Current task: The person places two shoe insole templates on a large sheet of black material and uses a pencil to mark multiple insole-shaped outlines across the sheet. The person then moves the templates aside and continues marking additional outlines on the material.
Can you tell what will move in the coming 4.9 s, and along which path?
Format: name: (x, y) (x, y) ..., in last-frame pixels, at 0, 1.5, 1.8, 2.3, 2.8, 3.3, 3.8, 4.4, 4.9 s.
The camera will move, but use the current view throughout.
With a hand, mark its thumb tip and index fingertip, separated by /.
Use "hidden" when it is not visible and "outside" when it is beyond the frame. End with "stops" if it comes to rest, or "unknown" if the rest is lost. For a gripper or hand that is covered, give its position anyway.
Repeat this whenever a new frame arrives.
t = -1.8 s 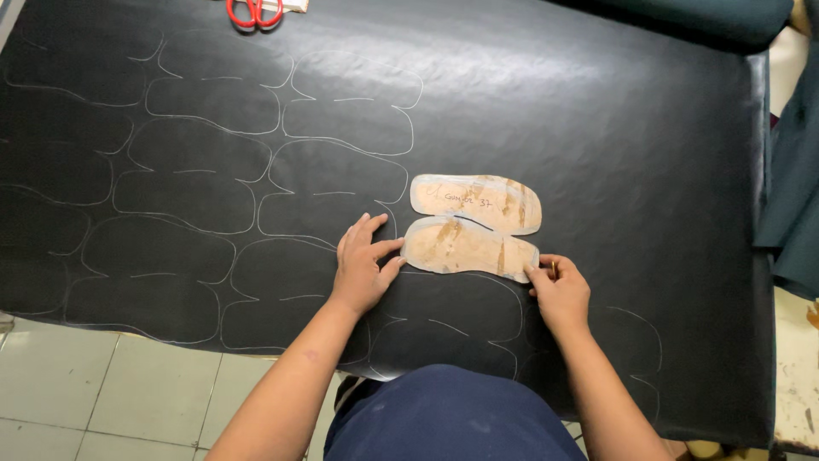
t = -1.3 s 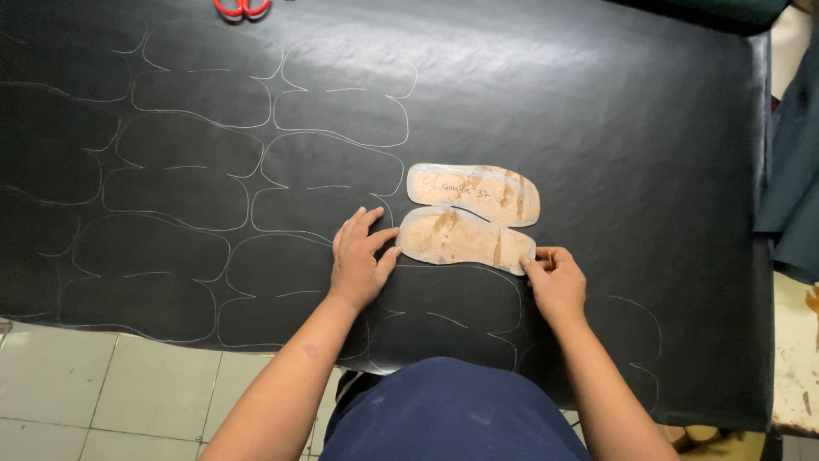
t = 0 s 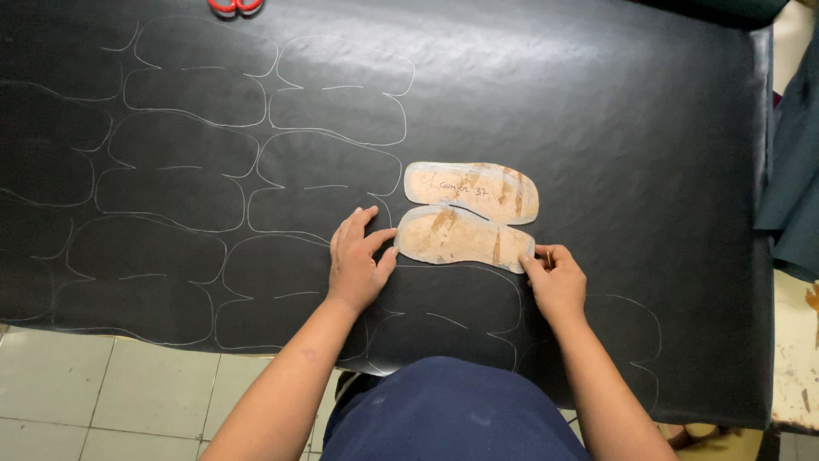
thin gold marking pencil: (549, 257) (431, 194) (404, 181) (460, 150) (549, 209) (547, 237) (509, 267) (401, 246) (469, 202)
left hand: (395, 253)/(393, 233) (460, 294)/(457, 246) (458, 294)/(456, 247) (459, 292)/(459, 245) (467, 292)/(470, 247) (465, 278)/(466, 250) (465, 217)/(461, 237) (450, 194)/(458, 230) (436, 249)/(447, 238)
right hand: (524, 257)/(534, 252) (429, 190)/(437, 189) (402, 182)/(412, 184) (460, 146)/(467, 144) (554, 205)/(558, 204) (554, 237)/(556, 235) (510, 269)/(513, 265) (402, 252)/(400, 245) (478, 203)/(477, 202)

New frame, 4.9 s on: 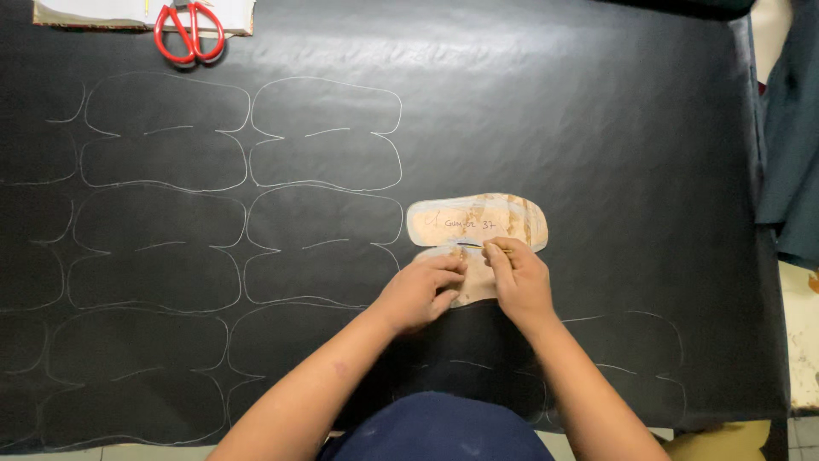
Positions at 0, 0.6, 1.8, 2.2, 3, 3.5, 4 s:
joined pair of tan insole templates: (477, 247) (478, 248) (479, 141) (475, 142) stops
thin gold marking pencil: (481, 246) (544, 258) (561, 177) (558, 178) (553, 182) (544, 171) (403, 164)
left hand: (452, 297)/(461, 283) (455, 305)/(462, 285) (410, 190)/(406, 170) (408, 187)/(402, 171) (407, 186)/(402, 172) (460, 206)/(455, 184) (475, 218)/(467, 182)
right hand: (491, 248)/(489, 244) (532, 253)/(531, 252) (541, 172)/(545, 166) (538, 174)/(544, 170) (535, 178)/(545, 170) (528, 174)/(540, 161) (401, 154)/(405, 154)

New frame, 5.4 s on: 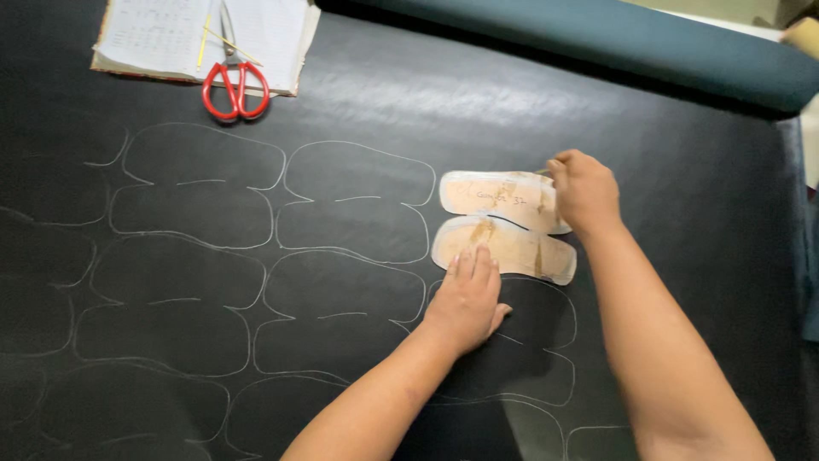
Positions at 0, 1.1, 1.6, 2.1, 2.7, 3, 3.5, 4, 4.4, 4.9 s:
joined pair of tan insole templates: (504, 224) (513, 225) (509, 225) (509, 224) (509, 223) (510, 223) (516, 237) (662, 344) (659, 344) (651, 342)
thin gold marking pencil: (544, 170) (590, 281) (488, 271) (496, 246) (506, 219) (566, 219) (654, 316) (733, 405) (739, 410) (746, 418)
left hand: (507, 313)/(494, 259) (511, 283)/(493, 269) (488, 202)/(486, 243) (482, 218)/(480, 245) (486, 267)/(485, 257) (486, 269)/(485, 257) (488, 273)/(489, 255) (494, 275)/(489, 244) (489, 273)/(484, 246) (537, 419)/(504, 371)
right hand: (553, 162)/(558, 161) (600, 278)/(598, 278) (488, 272)/(493, 267) (477, 259)/(477, 257) (518, 213)/(517, 213) (565, 221)/(565, 224) (558, 283)/(571, 288) (724, 406)/(735, 403) (721, 405)/(730, 403) (704, 407)/(727, 397)

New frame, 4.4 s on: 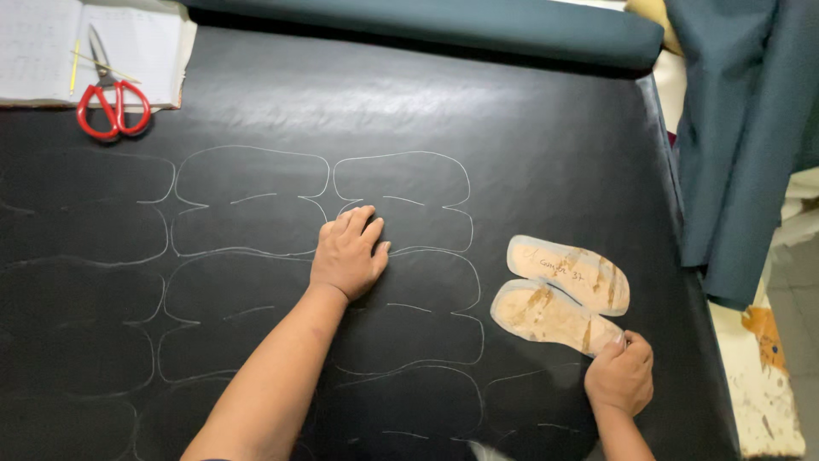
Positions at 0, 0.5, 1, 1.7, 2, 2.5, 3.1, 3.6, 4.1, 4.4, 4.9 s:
joined pair of tan insole templates: (564, 295) (552, 292) (562, 311) (545, 312) (543, 310) (546, 311) (544, 310) (544, 310) (543, 310) (544, 311) (550, 317)
left hand: (385, 247)/(378, 223) (445, 377)/(408, 337) (444, 382)/(406, 346) (488, 368)/(481, 341) (486, 366)/(481, 341) (487, 365)/(482, 341) (484, 364)/(468, 350) (484, 365)/(476, 347) (485, 367)/(480, 345) (484, 368)/(479, 348) (539, 378)/(531, 348)
right hand: (618, 338)/(628, 335) (603, 342)/(622, 330) (624, 349)/(630, 328) (601, 356)/(608, 325) (599, 354)/(608, 317) (600, 358)/(606, 322) (599, 358)/(606, 321) (598, 359)/(604, 323) (599, 359)/(605, 323) (599, 359)/(605, 323) (601, 325)/(592, 315)

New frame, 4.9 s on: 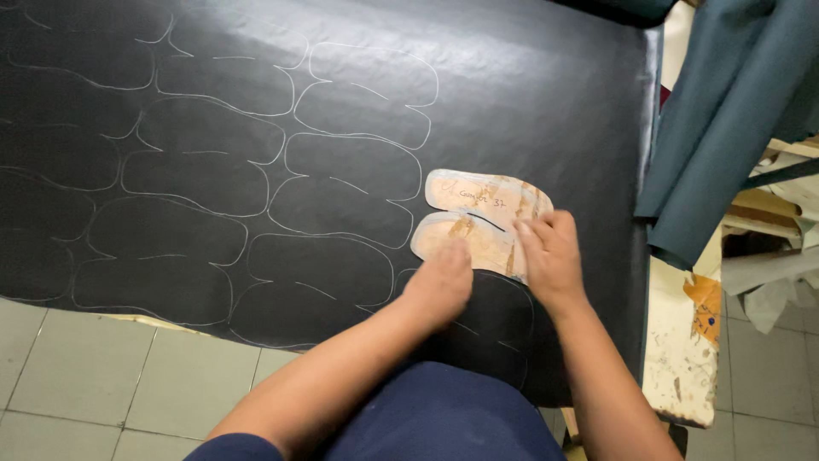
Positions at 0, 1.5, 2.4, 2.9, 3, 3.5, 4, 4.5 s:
thin gold marking pencil: hidden (447, 162) (533, 239) (552, 281) (547, 286) (451, 266) (428, 250) (480, 217)
left hand: (464, 283)/(464, 255) (465, 294)/(462, 267) (463, 302)/(465, 262) (473, 278)/(465, 265) (477, 261)/(470, 260) (477, 208)/(480, 243) (470, 210)/(479, 237) (461, 260)/(470, 250)
right hand: (524, 231)/(520, 223) (446, 153)/(450, 151) (541, 232)/(544, 228) (559, 283)/(560, 279) (549, 291)/(551, 288) (453, 270)/(455, 264) (434, 258)/(429, 249) (497, 218)/(494, 216)

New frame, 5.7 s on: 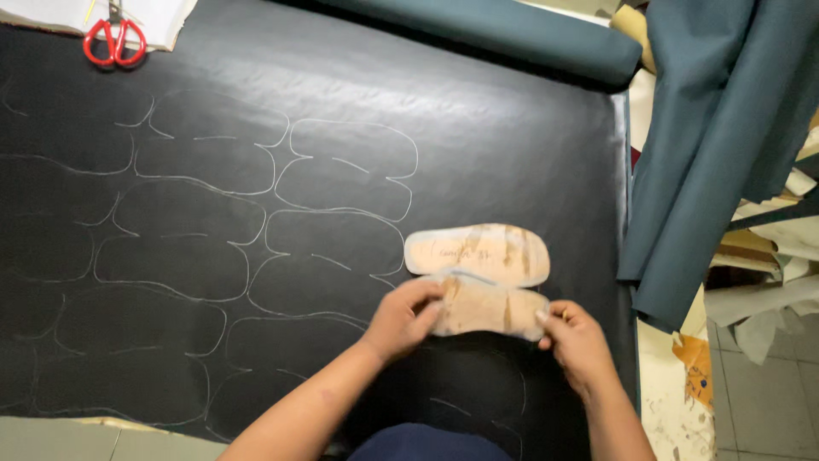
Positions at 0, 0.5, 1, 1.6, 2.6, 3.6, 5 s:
joined pair of tan insole templates: (477, 280) (484, 198) (478, 200) (476, 200) stops
thin gold marking pencil: hidden (556, 237) (552, 244) (547, 243) (547, 246) (545, 246) (438, 178)
left hand: (438, 311)/(441, 294) (416, 234)/(411, 211) (414, 230)/(409, 213) (413, 231)/(407, 214) (413, 231)/(406, 214) (409, 234)/(405, 216) (475, 278)/(465, 228)
right hand: (542, 315)/(541, 314) (534, 232)/(541, 225) (528, 242)/(537, 231) (527, 244)/(539, 228) (520, 254)/(536, 228) (518, 254)/(532, 228) (434, 172)/(439, 173)

